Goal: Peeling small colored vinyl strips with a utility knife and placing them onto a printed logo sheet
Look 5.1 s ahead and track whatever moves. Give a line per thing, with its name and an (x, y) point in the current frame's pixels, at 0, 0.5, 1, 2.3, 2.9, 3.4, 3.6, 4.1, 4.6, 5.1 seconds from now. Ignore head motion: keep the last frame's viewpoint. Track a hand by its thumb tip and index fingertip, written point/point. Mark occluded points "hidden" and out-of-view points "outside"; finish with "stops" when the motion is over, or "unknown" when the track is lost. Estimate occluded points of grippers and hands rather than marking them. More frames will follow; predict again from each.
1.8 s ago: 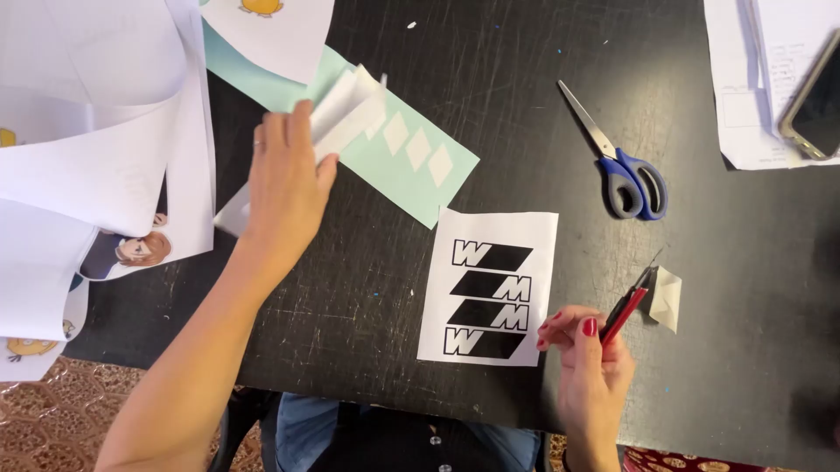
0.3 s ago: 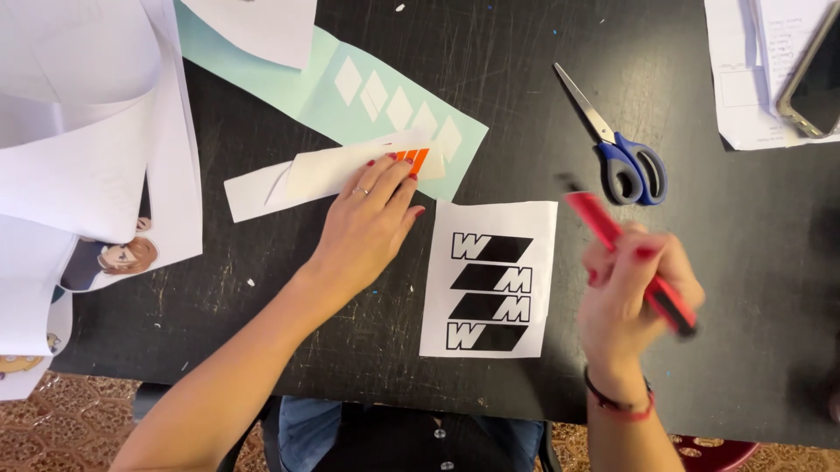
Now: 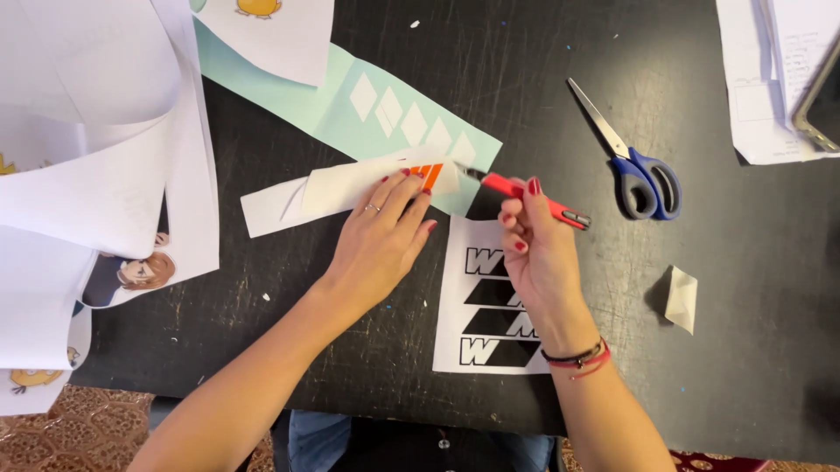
red and black utility knife: (525, 195) (520, 201) (511, 201) (509, 200) (507, 205) (503, 210) (507, 209) (630, 318) (573, 326) (565, 327)
small orange vinyl strip: (433, 177) (433, 177) (433, 177) (433, 177) (433, 177) (427, 168) (431, 166) (551, 266) (514, 278) (507, 277)
left hand: (436, 220)/(427, 194) (433, 216)/(427, 192) (430, 215)/(427, 189) (430, 215)/(428, 189) (431, 215)/(428, 176) (433, 217)/(432, 172) (434, 220)/(434, 167) (483, 289)/(486, 255) (493, 325)/(489, 259) (495, 324)/(488, 257)
right hand: (537, 181)/(514, 181) (525, 193)/(515, 200) (518, 191)/(502, 198) (508, 193)/(490, 194) (505, 201)/(489, 205) (496, 202)/(484, 200) (504, 202)/(490, 198) (638, 312)/(621, 308) (582, 333)/(564, 327) (574, 334)/(558, 329)

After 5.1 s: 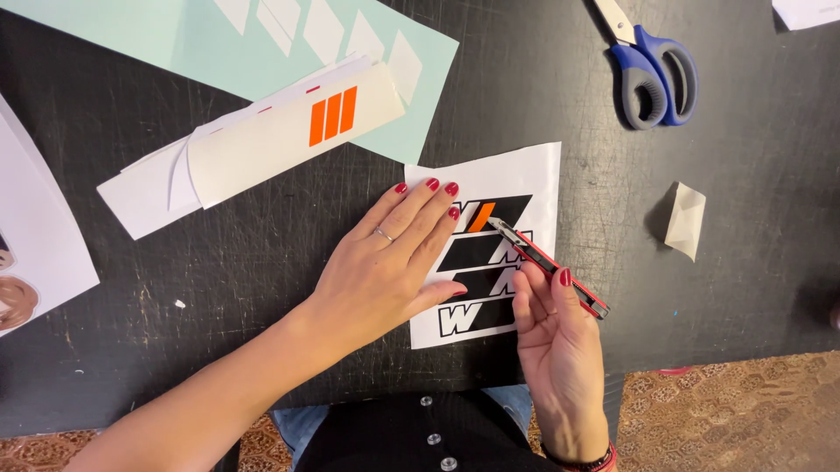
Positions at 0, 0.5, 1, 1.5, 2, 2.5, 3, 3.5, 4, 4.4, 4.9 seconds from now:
red and black utility knife: (551, 269) (570, 285) (582, 306) (584, 306) (583, 301) (581, 301) (604, 317) (560, 272) (553, 267) stops
white sheet with black M logos: (482, 249) (480, 252) (480, 252) (480, 252) (480, 252) (480, 252) (480, 252) (500, 248) (494, 245) stops
small orange vinyl strip: (482, 216) (491, 239) (492, 257) (490, 259) (493, 242) (492, 253) (522, 268) (479, 231) stops
left hand: (470, 288)/(454, 211) (472, 251)/(475, 238) (487, 265)/(490, 266) (489, 258)/(493, 262) (494, 269)/(491, 229) (492, 249)/(486, 257) (445, 258)/(474, 199) (471, 292)/(447, 235) stops
right hand: (562, 278)/(543, 270) (587, 296)/(554, 290) (596, 315)/(557, 314) (598, 315)/(569, 299) (599, 304)/(561, 309) (595, 305)/(560, 310) (618, 319)/(612, 320) (570, 277)/(550, 268) (563, 273)/(545, 267) stops

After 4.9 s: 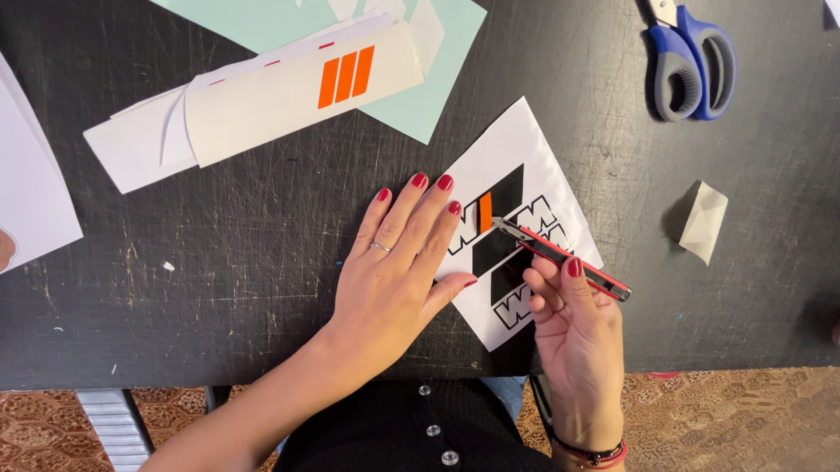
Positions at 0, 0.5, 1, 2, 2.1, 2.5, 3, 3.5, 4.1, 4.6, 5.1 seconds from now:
red and black utility knife: (562, 258) (562, 258) (560, 258) (560, 260) (560, 260) (561, 260) (561, 260) (562, 261) (558, 267) (555, 269) (627, 287)
white sheet with black M logos: (507, 228) (507, 228) (506, 228) (507, 228) (506, 229) (507, 228) (507, 228) (508, 228) (510, 227) (511, 228) (488, 253)
left hand: (478, 274)/(456, 210) (479, 273)/(458, 211) (477, 273)/(458, 211) (478, 273)/(458, 210) (478, 273)/(459, 210) (480, 273)/(458, 209) (479, 269)/(459, 208) (497, 275)/(480, 200) (498, 280)/(482, 194) (500, 278)/(481, 197) (445, 275)/(481, 199)
right hand: (572, 265)/(556, 262) (572, 266)/(554, 261) (571, 265)/(554, 260) (571, 267)/(555, 265) (570, 265)/(552, 260) (570, 266)/(552, 264) (570, 266)/(552, 263) (570, 266)/(549, 264) (569, 272)/(547, 271) (567, 272)/(548, 275) (642, 292)/(622, 295)

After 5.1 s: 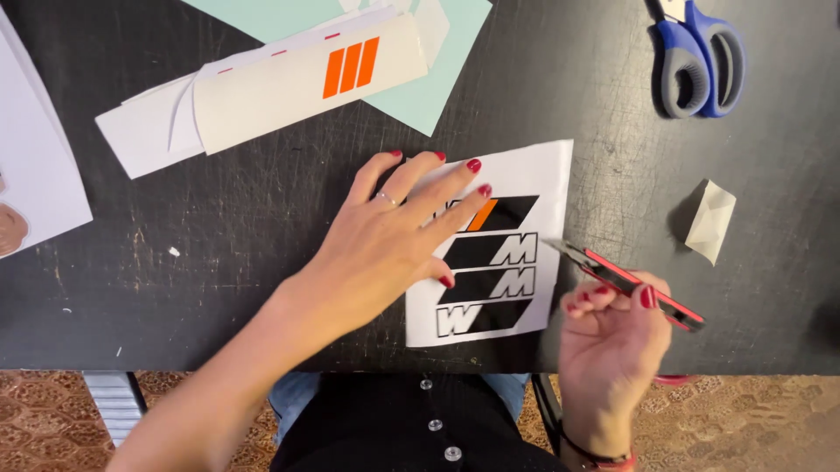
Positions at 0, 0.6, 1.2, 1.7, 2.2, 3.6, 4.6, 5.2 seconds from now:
red and black utility knife: (626, 283) (583, 210) (575, 202) (644, 218) (642, 220) (676, 181) (687, 63) (700, 78)
white sheet with black M logos: (487, 246) (490, 251) (492, 245) (489, 249) (494, 246) (474, 262) stops
backing strip with orange stripes: (311, 85) (311, 85) (311, 85) (311, 85) (311, 85) (311, 85) outside outside
backing strip with red stripes: (306, 42) (306, 42) (306, 42) (306, 42) (306, 42) (306, 42) (306, 42) (359, 70)
left hand: (444, 269)/(480, 193) (504, 280)/(494, 209) (494, 270)/(481, 204) (474, 278)/(459, 237) (492, 282)/(487, 215) (452, 237)/(437, 194) outside (299, 85)/(306, 75)
right hand: (640, 288)/(621, 291) (559, 239)/(570, 194) (544, 235)/(563, 182) (639, 249)/(644, 214) (627, 238)/(639, 214) (724, 202)/(700, 159) (748, 76)/(682, 62) (750, 79)/(643, 36)

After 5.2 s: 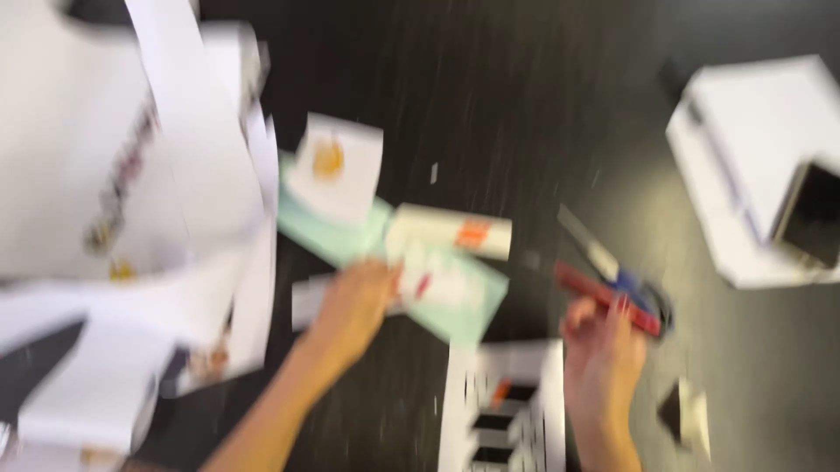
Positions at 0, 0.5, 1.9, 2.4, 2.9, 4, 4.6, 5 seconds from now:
red and black utility knife: (606, 298) (597, 292) (491, 306) (491, 307) (479, 317) stops
backing strip with red stripes: (427, 283) (453, 232) (441, 230) stops
backing strip with dark blue stripes: (312, 302) (312, 302) (386, 310) (390, 310) (402, 306) stops
left hand: (392, 288)/(396, 284) (424, 235)/(455, 222) (423, 334)/(408, 313) (358, 336)/(366, 324) (392, 337)/(388, 322) (396, 336)/(389, 318) (395, 337)/(388, 319) (411, 341)/(397, 306)
right hand: (623, 299)/(577, 276) (622, 294)/(593, 291) (507, 302)/(486, 312) (508, 301)/(484, 315) (490, 314)/(471, 322) (482, 318)/(465, 324) (484, 316)/(469, 320) (488, 314)/(471, 318)

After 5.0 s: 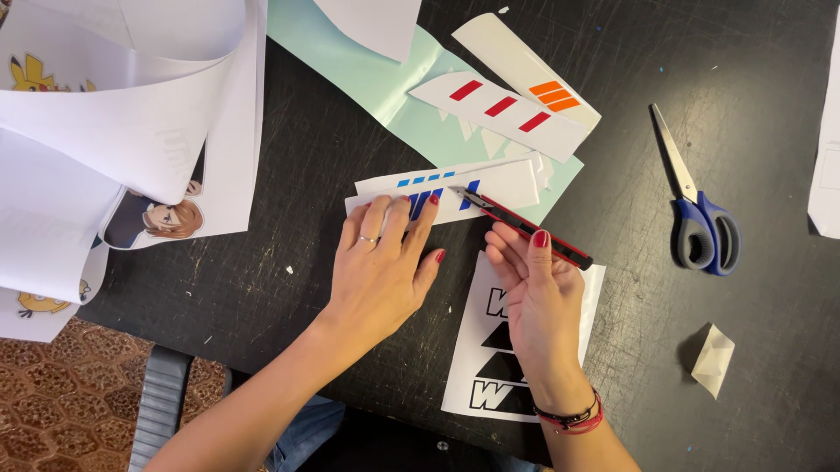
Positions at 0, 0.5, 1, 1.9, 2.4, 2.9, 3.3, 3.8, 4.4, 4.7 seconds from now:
red and black utility knife: (522, 227) (519, 228) (520, 227) (516, 230) (514, 233) (555, 235) (664, 362) (596, 364) (588, 370) (588, 370)
white sheet with black M logos: (507, 340) (507, 340) (507, 340) (507, 340) (507, 340) (507, 340) (507, 340) (526, 337) stops
small dark blue vinyl strip: (434, 198) (434, 198) (434, 198) (434, 198) (435, 195) (470, 206) (606, 324) (551, 312) stops
left hand: (441, 245)/(431, 201) (448, 247)/(433, 198) (447, 248)/(433, 200) (434, 247)/(429, 202) (439, 249)/(432, 202) (435, 242)/(427, 186) (503, 357)/(501, 308) (512, 360)/(514, 299) stops
right hand: (544, 231)/(516, 229) (538, 231)/(511, 229) (538, 229)/(510, 226) (532, 230)/(504, 232) (528, 237)/(502, 237) (577, 241)/(551, 244) (682, 385)/(662, 376) (611, 384)/(593, 375) (606, 390)/(580, 378) (605, 389)/(578, 377)

